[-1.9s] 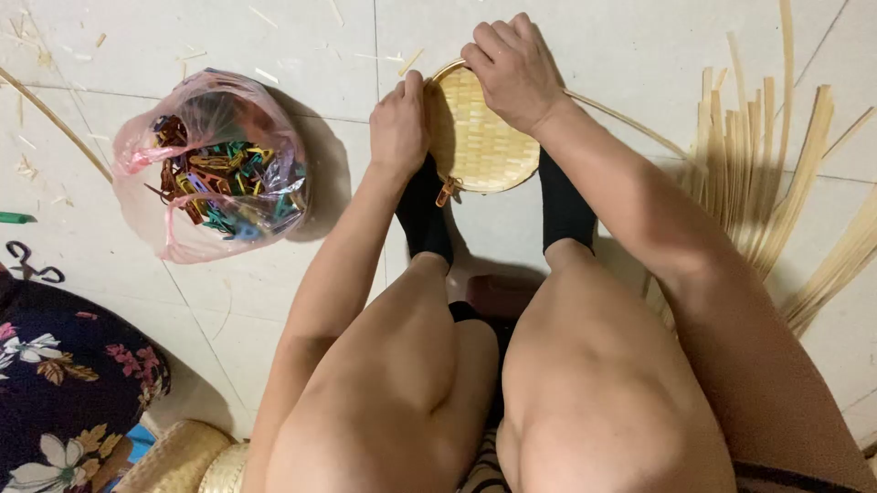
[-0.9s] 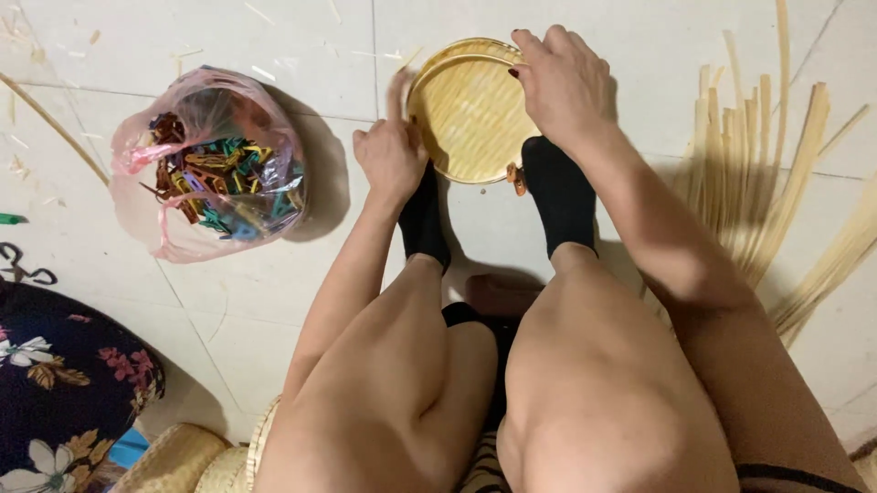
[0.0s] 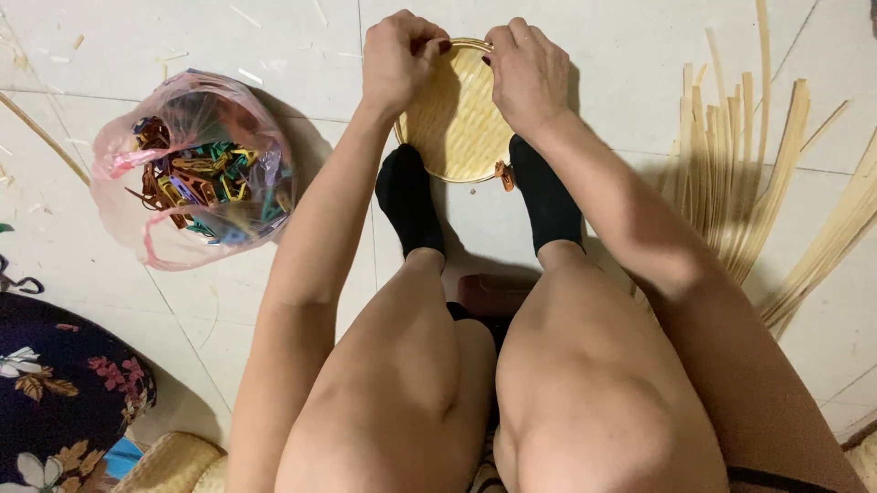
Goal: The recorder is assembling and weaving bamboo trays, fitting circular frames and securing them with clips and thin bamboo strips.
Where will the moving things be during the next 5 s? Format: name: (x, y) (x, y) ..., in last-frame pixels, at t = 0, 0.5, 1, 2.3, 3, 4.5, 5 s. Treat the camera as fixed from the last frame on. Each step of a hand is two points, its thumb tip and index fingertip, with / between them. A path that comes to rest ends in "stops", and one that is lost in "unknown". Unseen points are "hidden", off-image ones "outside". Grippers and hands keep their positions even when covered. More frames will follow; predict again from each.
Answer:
round woven bamboo tray: (459, 111) (461, 118) (464, 131) (472, 133) (468, 148) (470, 154) (467, 155)
thin bamboo rim strip: (466, 42) (474, 46) (440, 81) (447, 71) (454, 89) (450, 94) (451, 95)
left hand: (437, 43)/(440, 37) (441, 61)/(459, 38) (407, 131)/(399, 131) (423, 95)/(422, 83) (422, 123)/(424, 104) (426, 124)/(441, 89) (437, 107)/(435, 99)
right hand: (488, 54)/(494, 44) (486, 54)/(488, 46) (492, 79)/(473, 54) (481, 70)/(474, 65) (480, 82)/(485, 89) (471, 90)/(474, 93) (477, 97)/(466, 84)

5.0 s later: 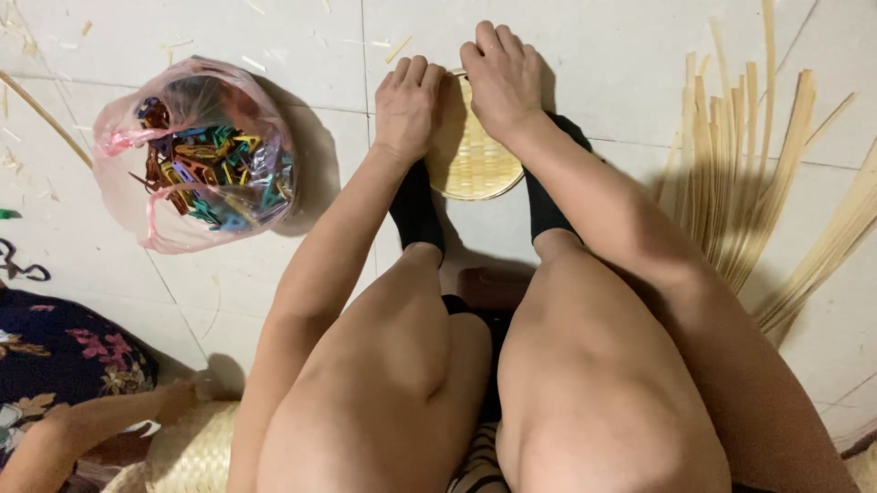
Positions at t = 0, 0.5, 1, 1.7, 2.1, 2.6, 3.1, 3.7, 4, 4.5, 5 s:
round woven bamboo tray: (473, 137) (479, 138) (472, 113) (474, 161) (474, 165) (465, 125) (497, 129) (483, 86) (496, 158) (488, 140) (504, 171)
orange clip: hidden (493, 90) (487, 59) (527, 120) (558, 168) (580, 144) (543, 209) (458, 205) (432, 250) (405, 234) (424, 256)
left hand: (443, 86)/(440, 78) (446, 91)/(445, 78) (403, 67)/(415, 65) (430, 156)/(440, 129) (423, 129)/(440, 91) (362, 107)/(376, 81) (405, 136)/(412, 93) (383, 110)/(391, 62) (419, 148)/(431, 110) (423, 153)/(421, 84) (431, 176)/(447, 123)
right hand: (484, 77)/(472, 63) (490, 93)/(494, 80) (506, 48)/(498, 46) (514, 146)/(486, 114) (518, 114)/(491, 97) (560, 62)/(531, 52) (563, 45)/(537, 29) (596, 11)/outside (524, 83)/(498, 72) (559, 60)/(537, 59) (528, 98)/(511, 94)

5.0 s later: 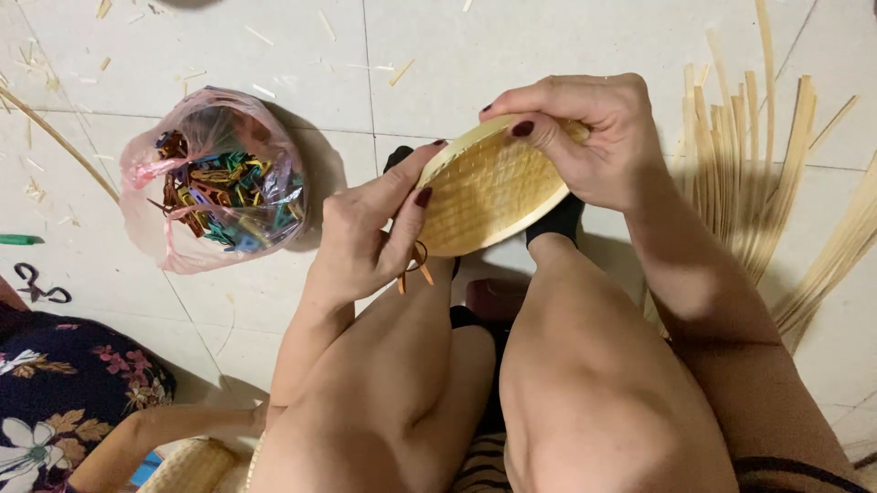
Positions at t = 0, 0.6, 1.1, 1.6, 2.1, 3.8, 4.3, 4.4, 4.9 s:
round woven bamboo tray: (491, 185) (484, 164) (487, 186) (480, 206) (458, 221) hidden hidden hidden hidden
orange clip: (414, 268) (415, 255) (416, 246) (380, 200) (349, 170) hidden hidden hidden hidden
left hand: (419, 190)/(432, 140) (442, 207)/(460, 162) (430, 177)/(441, 135) (402, 148)/(423, 135) (394, 144)/(420, 117) (399, 52)/outside (429, 76)/(442, 50) (424, 77)/(439, 51) (413, 70)/(427, 53)
right hand: (512, 113)/(495, 110) (513, 179)/(499, 154) (506, 129)/(481, 120) (506, 119)/(475, 115) (511, 89)/(466, 80) unknown

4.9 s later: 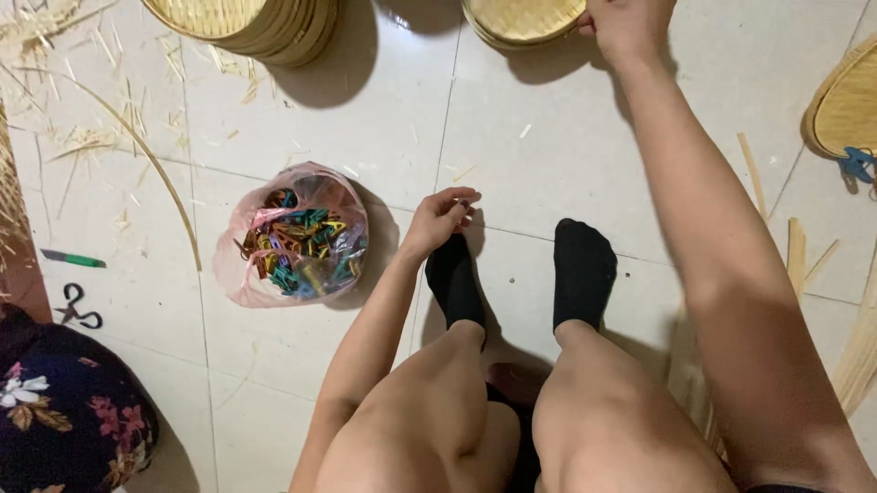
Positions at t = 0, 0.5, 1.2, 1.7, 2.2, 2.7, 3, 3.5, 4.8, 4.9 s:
round woven bamboo tray: (528, 8) (514, 197) (514, 226) (516, 225) (518, 227) (515, 228) (515, 229) (513, 229) stops
thin bamboo rim strip: hidden hidden (674, 163) (548, 173) (535, 167) (510, 180) stops
left hand: (463, 205)/(475, 194) (428, 178)/(445, 174) (460, 203)/(461, 196) (461, 207)/(463, 198) (473, 204)/(470, 193) (478, 195)/(466, 200) (475, 201)/(470, 195) (471, 206)/(477, 188) (298, 222)/(293, 205) (302, 222)/(296, 204)
right hand: outside (581, 187)/(571, 159) (707, 188)/(695, 180) (554, 169)/(549, 170) (555, 164)/(546, 166) (528, 184)/(526, 172) (527, 185)/(522, 173) (528, 181)/(522, 175) (535, 178)/(526, 182) (534, 176)/(527, 183)

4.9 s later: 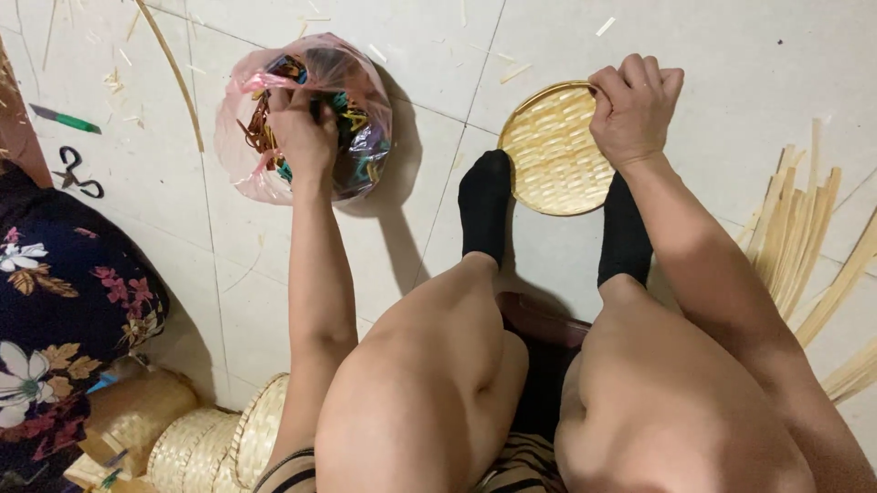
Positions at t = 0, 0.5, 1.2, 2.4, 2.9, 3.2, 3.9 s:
round woven bamboo tray: (559, 148) (561, 149) (569, 153) (601, 113) (576, 147) (570, 149) (580, 136)
thin bamboo rim strip: (575, 84) (579, 85) (583, 90) (646, 48) (585, 87) (653, 115) (583, 71)
blue clip: hidden hidden (569, 93) hidden (524, 201) (521, 201) (555, 207)
left hand: (322, 107)/(316, 82) (307, 109)/(309, 102) (555, 113)/(585, 74) (540, 86)/(530, 69) (509, 151)/(511, 132) (525, 103)/(527, 97) (535, 90)/(537, 79)
right hand: (606, 86)/(596, 94) (607, 91)/(598, 96) (602, 92)/(594, 95) (677, 49)/(687, 36) (597, 92)/(590, 79) (589, 84)/(587, 82) (595, 66)/(608, 74)

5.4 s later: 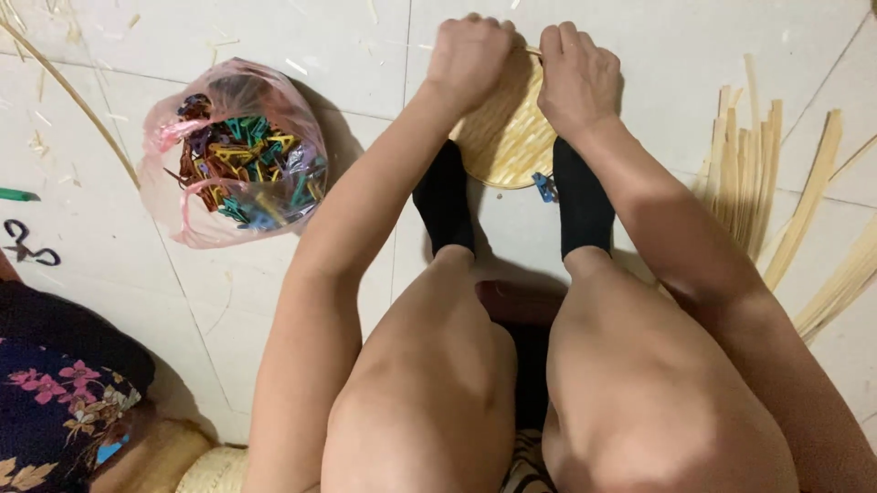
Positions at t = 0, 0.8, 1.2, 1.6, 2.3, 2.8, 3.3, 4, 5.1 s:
round woven bamboo tray: (510, 120) (520, 122) (518, 123) (515, 124) (519, 148) (515, 151) (515, 149) (514, 148) (530, 68)
thin bamboo rim strip: (530, 52) (515, 71) (514, 57) (522, 51) (514, 90) (506, 93) (508, 87) (516, 87) hidden
blue clip: (544, 186) hidden hidden hidden (560, 105) hidden hidden hidden (619, 37)
left hand: (507, 44)/(510, 41) (465, 116)/(455, 106) (461, 127)/(479, 66) (492, 57)/(500, 32) (461, 123)/(469, 102) (464, 128)/(471, 101) (483, 97)/(474, 96) (494, 92)/(471, 100) (444, 103)/(455, 93)
right hand: (556, 69)/(552, 50) (556, 73)/(548, 48) (563, 72)/(555, 56) (548, 70)/(544, 58) (551, 116)/(573, 99) (526, 97)/(541, 87) (535, 85)/(537, 96) (540, 103)/(553, 87) (610, 47)/(603, 38)

